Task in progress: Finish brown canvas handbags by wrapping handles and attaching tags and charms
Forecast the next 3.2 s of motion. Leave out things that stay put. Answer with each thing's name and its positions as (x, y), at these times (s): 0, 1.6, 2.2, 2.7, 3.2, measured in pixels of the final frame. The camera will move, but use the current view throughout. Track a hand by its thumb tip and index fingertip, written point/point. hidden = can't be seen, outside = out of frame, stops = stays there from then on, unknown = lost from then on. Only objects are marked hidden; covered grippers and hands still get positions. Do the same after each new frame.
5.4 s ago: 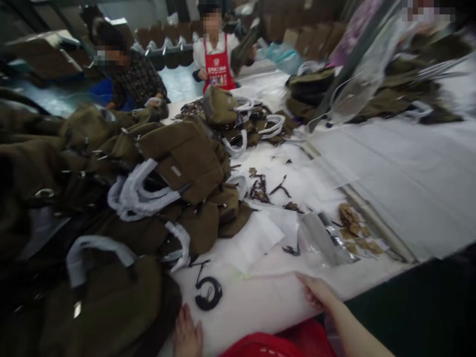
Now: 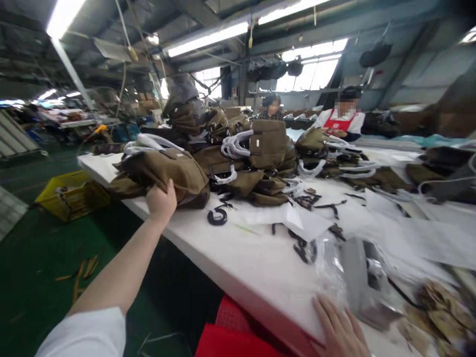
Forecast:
brown canvas handbag with wrapped handles: (162, 175) hidden hidden (276, 329) (231, 333)

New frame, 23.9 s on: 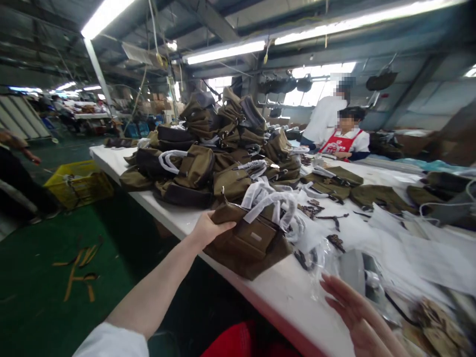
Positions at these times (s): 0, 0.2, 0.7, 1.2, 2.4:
brown canvas handbag with wrapped handles: (249, 241) (231, 297) (220, 297) (208, 283) (180, 311)
left hand: (234, 221)/(230, 215) (223, 244)/(220, 237) (218, 245)/(214, 240) (249, 348)/(242, 295) (146, 258)/(157, 267)

